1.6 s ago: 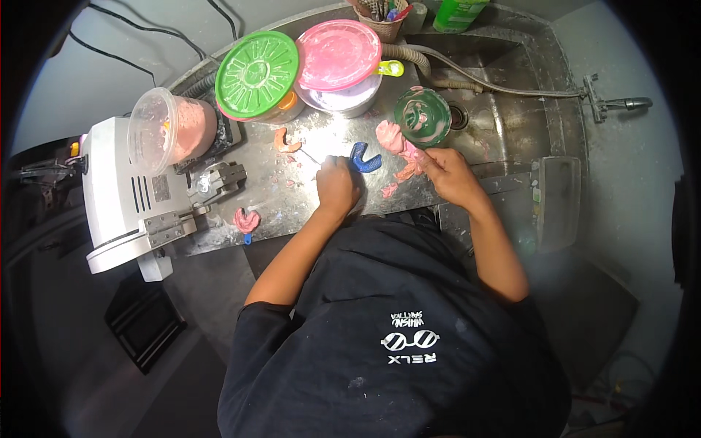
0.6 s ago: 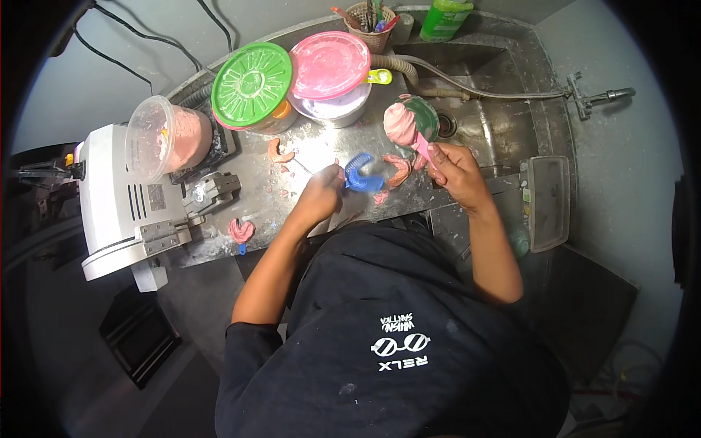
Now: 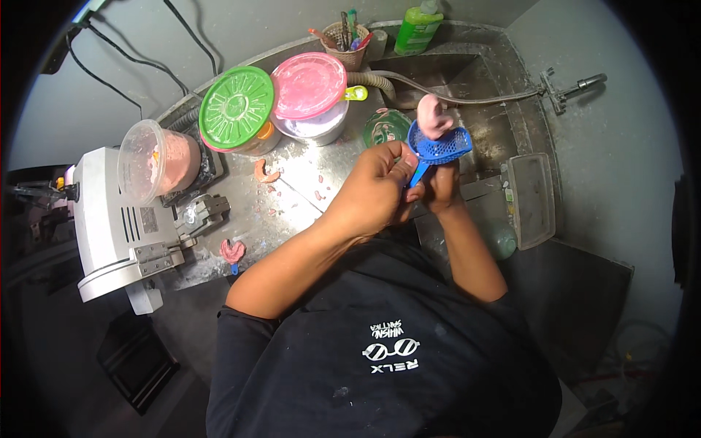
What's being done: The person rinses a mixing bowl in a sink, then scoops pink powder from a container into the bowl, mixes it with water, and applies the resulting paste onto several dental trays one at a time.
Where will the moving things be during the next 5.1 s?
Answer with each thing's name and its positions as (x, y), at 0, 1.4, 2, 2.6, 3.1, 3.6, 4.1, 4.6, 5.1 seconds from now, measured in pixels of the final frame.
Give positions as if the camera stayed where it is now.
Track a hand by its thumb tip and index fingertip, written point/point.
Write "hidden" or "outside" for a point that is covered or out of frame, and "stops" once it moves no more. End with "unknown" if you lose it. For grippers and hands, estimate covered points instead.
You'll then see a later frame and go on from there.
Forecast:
blue perforated dental tray: (435, 147) (363, 160) (354, 168) (365, 168) (367, 160) (369, 158) (376, 157) (388, 151) (372, 159)
pink mixing spatula: (435, 123) (423, 170) stops
pink dental cast: (410, 162) (380, 185) (384, 185) (390, 156) (386, 155) (385, 158) (389, 152) (406, 144) (396, 135)
left hand: (418, 148)/(426, 167) (356, 169)/(364, 166) (337, 172)/(344, 166) (353, 176)/(355, 174) (359, 173)/(361, 169) (364, 175)/(366, 167) (368, 180)/(370, 162) (373, 191)/(367, 147) (406, 169)/(380, 133)
right hand: (418, 154)/(417, 131) (391, 181)/(390, 178) (395, 184)/(386, 169) (385, 177)/(397, 136) (383, 177)/(396, 135) (386, 180)/(394, 140) (382, 176)/(399, 139) (389, 172)/(409, 132) (401, 178)/(413, 138)

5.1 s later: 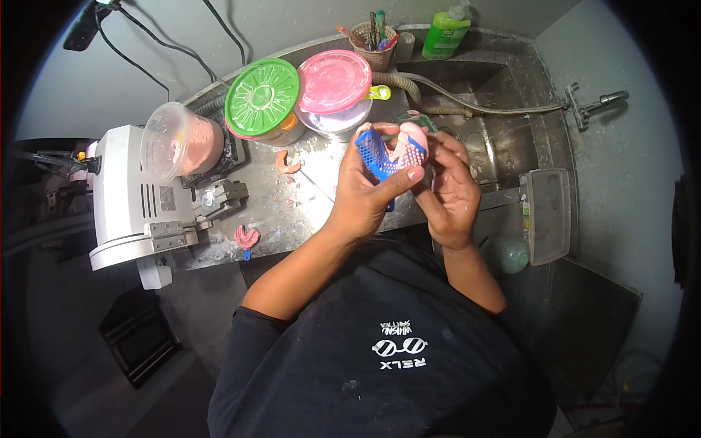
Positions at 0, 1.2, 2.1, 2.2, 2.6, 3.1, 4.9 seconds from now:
blue perforated dental tray: (389, 157) (423, 125) (437, 119) (436, 117) (433, 106) (428, 81) (426, 123)
pink dental cast: (412, 134) (443, 109) (459, 97) (456, 95) (451, 88) (434, 59) (428, 109)
left hand: (421, 169)/(399, 132) (454, 139)/(435, 107) (458, 106)/(456, 91) (443, 96)/(451, 88) (434, 86)/(450, 82) (423, 60)/(443, 51) (438, 133)/(442, 71)
right hand: (417, 179)/(431, 139) (535, 132)/(530, 113) (525, 154)/(529, 97) (576, 124)/(565, 93) (506, 129)/(499, 93) (465, 140)/(470, 81) (485, 159)/(490, 95)

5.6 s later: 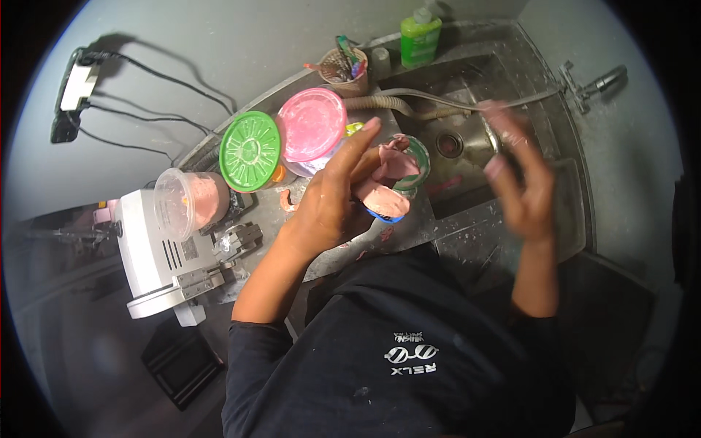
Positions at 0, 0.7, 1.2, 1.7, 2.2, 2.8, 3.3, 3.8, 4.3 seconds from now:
blue perforated dental tray: (384, 208) (377, 204) (373, 193) (370, 182) (365, 193) (364, 207) (342, 222) stops
pink dental cast: (386, 195) (379, 189) (402, 178) (393, 185) (378, 195) (371, 209) (352, 226) (347, 227) (352, 231)
left hand: (398, 187)/(374, 118) (398, 192)/(348, 126) (384, 198)/(422, 167) (355, 165)/(321, 118) (349, 181)/(373, 165) (346, 190)/(372, 175) (351, 220)/(351, 185) (340, 217)/(351, 193) (336, 225)/(349, 199)
right hand: (506, 161)/(502, 127) (402, 250)/(430, 167) (427, 177)/(400, 150) (408, 166)/(391, 144) (379, 206)/(376, 162) (363, 209)/(369, 172) (362, 234)/(348, 188) (376, 241)/(346, 209) (395, 241)/(369, 208)

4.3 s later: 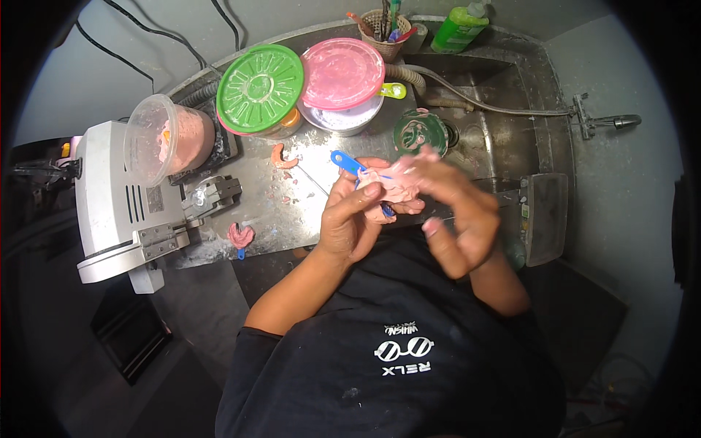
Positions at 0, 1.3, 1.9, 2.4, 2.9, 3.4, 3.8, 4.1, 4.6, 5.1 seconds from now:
blue perforated dental tray: (375, 184) (303, 188) (302, 189) (302, 190) (298, 191) (274, 198) (298, 207) (286, 202) stops
pink dental cast: (386, 194) (316, 188) (315, 189) (315, 190) (309, 191) (279, 189) stops
left hand: (371, 183)/(384, 158) (285, 182)/(294, 152) (285, 182)/(294, 157) (285, 184)/(290, 159) (282, 184)/(292, 161) (288, 187)/(279, 176) (294, 204)/(287, 181) (295, 216)/(270, 194) (298, 202)/(263, 188) (295, 201)/(261, 187)
right hand: (444, 211)/(426, 169) (581, 139)/(576, 125) (575, 149)/(571, 136) (557, 148)/(553, 140) (497, 150)/(498, 147) (477, 163)/(478, 162) (475, 164)/(475, 162) (476, 162)/(475, 162) (501, 134)/(495, 133) (515, 132)/(506, 131)

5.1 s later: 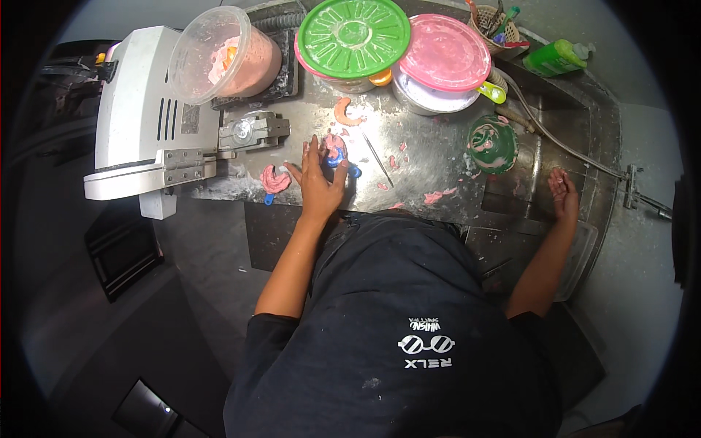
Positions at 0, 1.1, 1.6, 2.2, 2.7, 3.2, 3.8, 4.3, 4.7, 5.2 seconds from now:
pink mixing spatula: hidden hidden hidden (487, 160) (619, 191) (607, 195) (540, 181) (517, 181) (510, 180) (503, 184)
green mixing bowl: (492, 145) (492, 145) (492, 145) (492, 145) (490, 144) (481, 143) (474, 155) (446, 152) (441, 147) (441, 146)
left hand: (347, 161)/(314, 136) (301, 167)/(294, 147) (286, 194)/(282, 177) (422, 171)/(422, 151) (483, 142)/(471, 131) (465, 124)/(472, 129) (455, 131)/(460, 123) (429, 136)/(434, 132) (420, 148)/(409, 146) (404, 206)/(410, 196)
right hand: (567, 170)/(559, 165) (615, 196)/(611, 173) (475, 174)/(476, 172) (486, 169)/(488, 169) (619, 198)/(624, 202) (608, 205)/(613, 202) (539, 167)/(537, 167) (522, 155)/(519, 170) (514, 157)/(508, 162) (513, 158)/(512, 159)

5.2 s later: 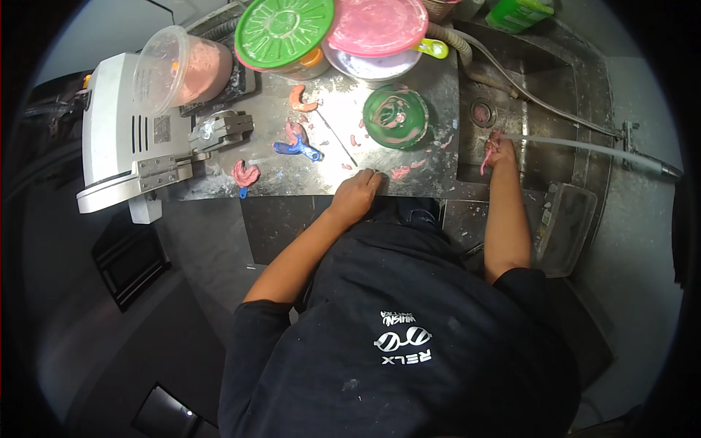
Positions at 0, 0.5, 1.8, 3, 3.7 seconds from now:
pink mixing spatula: (489, 154) (502, 141) (487, 132) (491, 155) (497, 135)
left hand: (374, 185)/(379, 174) (492, 141)/(487, 129) (486, 138)/(479, 144) (494, 133)/(492, 139) (502, 149)/(491, 148)
right hand: (496, 126)/(495, 127) (500, 127)/(496, 122) (495, 121)/(487, 113) (500, 138)/(498, 135) (488, 124)/(487, 120)

